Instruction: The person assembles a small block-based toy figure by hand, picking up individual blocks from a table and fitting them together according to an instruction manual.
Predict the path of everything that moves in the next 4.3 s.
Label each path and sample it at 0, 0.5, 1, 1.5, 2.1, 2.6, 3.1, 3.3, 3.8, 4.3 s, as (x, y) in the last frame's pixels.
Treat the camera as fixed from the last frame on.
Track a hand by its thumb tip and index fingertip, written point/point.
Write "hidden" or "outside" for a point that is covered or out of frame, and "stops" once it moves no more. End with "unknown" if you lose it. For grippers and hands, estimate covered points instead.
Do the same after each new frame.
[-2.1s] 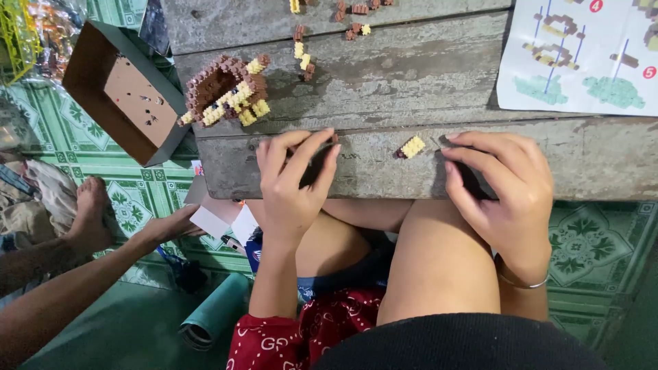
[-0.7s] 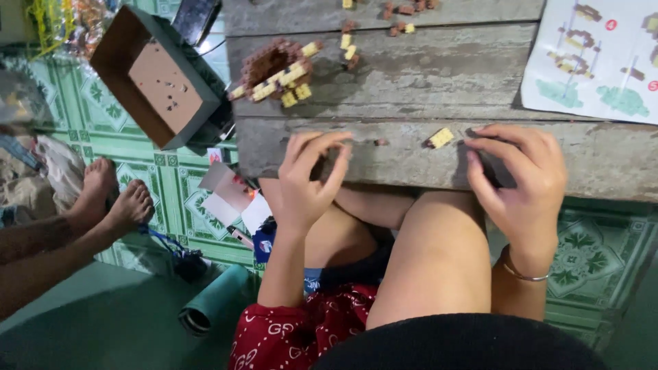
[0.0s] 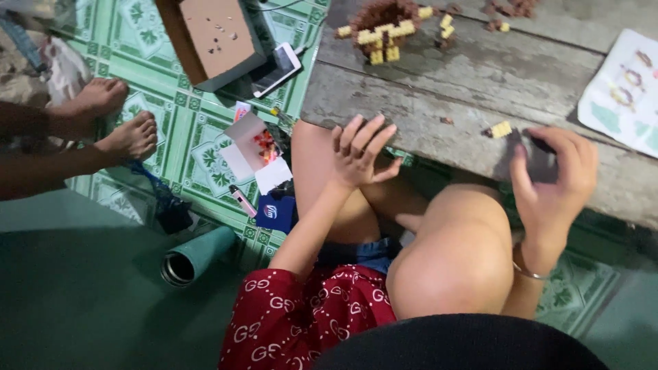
small yellow and brown block assembly: (499, 131) (479, 124) (452, 117) (444, 120) (447, 119) (448, 121) (448, 121) (448, 121) (462, 115) (458, 113)
left hand: (400, 157)/(391, 129) (386, 161)/(372, 135) (389, 163)/(376, 132) (390, 164)/(376, 132) (391, 162)/(377, 132) (390, 162)/(377, 132) (387, 163)/(374, 132) (386, 164)/(374, 134) (386, 163)/(376, 134) (422, 140)/(429, 108)
right hand: (525, 144)/(532, 133) (495, 129)/(503, 110) (456, 125)/(467, 107) (450, 123)/(452, 111) (454, 124)/(465, 104) (476, 127)/(477, 127) (458, 132)/(483, 114) (436, 130)/(471, 115) (473, 126)/(465, 100) (458, 125)/(477, 114)

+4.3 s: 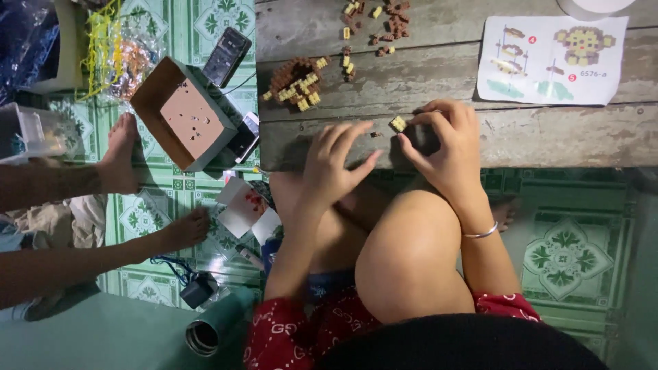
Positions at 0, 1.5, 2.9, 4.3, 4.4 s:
tiny dark brown block: (374, 134) (383, 121) hidden hidden hidden
left hand: (376, 152)/(373, 125) (379, 118)/(388, 119) (374, 108)/(382, 103) (328, 139)/(328, 131) (300, 152)/(300, 147)

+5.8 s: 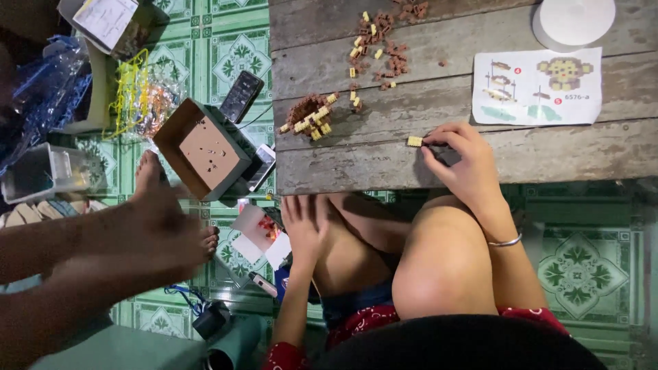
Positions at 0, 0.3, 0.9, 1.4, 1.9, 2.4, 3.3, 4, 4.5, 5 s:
tiny dark brown block: hidden hidden (309, 168) (339, 162) (372, 155) (408, 148) stops
left hand: (327, 219)/(308, 191) (374, 250)/(379, 239) (313, 175)/(301, 166) (380, 172)/(384, 163) (397, 155)/(397, 149) (405, 151)/(406, 144) (406, 152)/(408, 148) stops

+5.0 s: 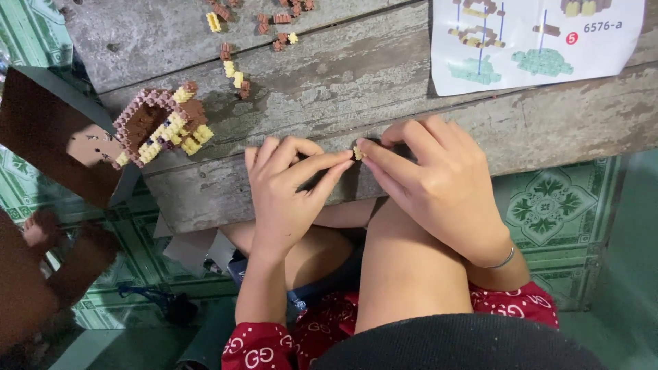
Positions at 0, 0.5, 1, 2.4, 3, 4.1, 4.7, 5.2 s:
left hand: (348, 159)/(349, 157) (346, 159)/(346, 159) (347, 157)/(346, 162) (344, 159)/(346, 158) (346, 159)/(345, 160) (341, 158)/(335, 169) (350, 162)/(344, 154) (350, 159)/(350, 155)
right hand: (366, 150)/(368, 146) (369, 152)/(362, 145) (368, 151)/(365, 147) (371, 155)/(362, 143) (368, 154)/(360, 143) (365, 152)/(371, 149) (370, 156)/(365, 133) (369, 156)/(368, 142)

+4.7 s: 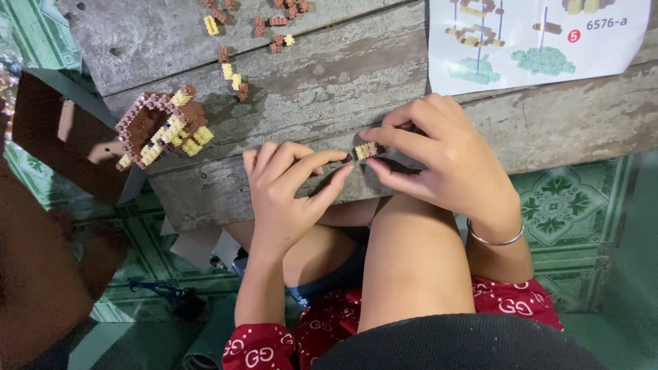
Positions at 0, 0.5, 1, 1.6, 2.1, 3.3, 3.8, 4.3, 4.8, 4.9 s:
small yellow and brown block assembly: (367, 150) (364, 153) (363, 153) (364, 154) (364, 154) (378, 156) (378, 155) (380, 157) stops
small yellow block: (236, 81) (236, 81) (236, 81) (236, 81) (236, 81) hidden (274, 99) (281, 105) (361, 173) (362, 174)
narrow yellow block: (227, 71) (227, 71) (227, 71) (227, 71) (227, 71) (240, 72) (253, 80) stops
left hand: (349, 164)/(343, 156) (349, 161)/(349, 157) (349, 162)/(349, 158) (351, 160)/(352, 162) (354, 180)/(356, 159) (249, 103)/(248, 79) (275, 103)/(274, 84) (284, 104)/(282, 92) (365, 184)/(363, 168) (363, 186)/(361, 163)
right hand: (368, 158)/(363, 135) (368, 158)/(366, 144) (368, 157)/(367, 143) (368, 159)/(368, 145) (370, 170)/(368, 138) (384, 151)/(385, 144) (384, 152)/(384, 144) (382, 156)/(382, 140) (386, 157)/(384, 150) (386, 157)/(384, 150)

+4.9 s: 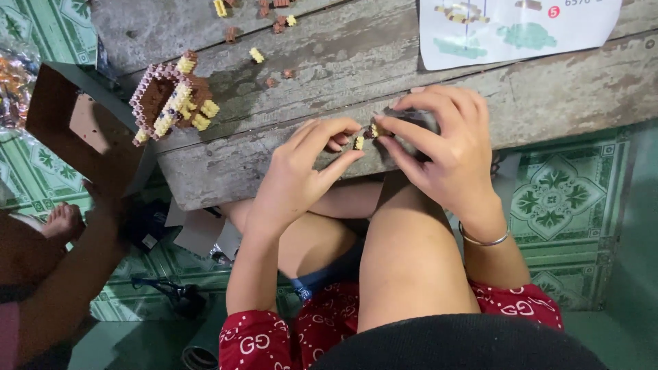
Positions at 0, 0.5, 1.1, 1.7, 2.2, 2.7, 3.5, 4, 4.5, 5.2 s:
small yellow and brown block assembly: (375, 131) (378, 133) (377, 136) (375, 136) (375, 136) (374, 134) (372, 135) (362, 133) stops
small yellow block: (359, 143) (358, 133) (359, 133) (359, 131) (359, 130) (360, 129) (351, 134) hidden hidden hidden
narrow yellow block: (256, 56) (256, 56) (256, 56) (256, 56) (256, 56) (256, 56) (256, 56) (256, 56) (299, 70) (379, 129)
left hand: (360, 156)/(357, 132) (358, 147)/(356, 133) (359, 148)/(356, 136) (359, 147)/(355, 136) (354, 152)/(369, 138) (356, 153)/(366, 141) (359, 150)/(358, 141) (354, 144)/(357, 128) (348, 143)/(347, 127) (350, 140)/(353, 127)
right hand: (382, 129)/(380, 120) (380, 132)/(380, 122) (380, 133)/(379, 125) (379, 133)/(378, 125) (379, 130)/(378, 126) (380, 130)/(376, 125) (386, 133)/(391, 130) (347, 67)/(336, 53) (297, 71)/(296, 59) (384, 132)/(376, 119)

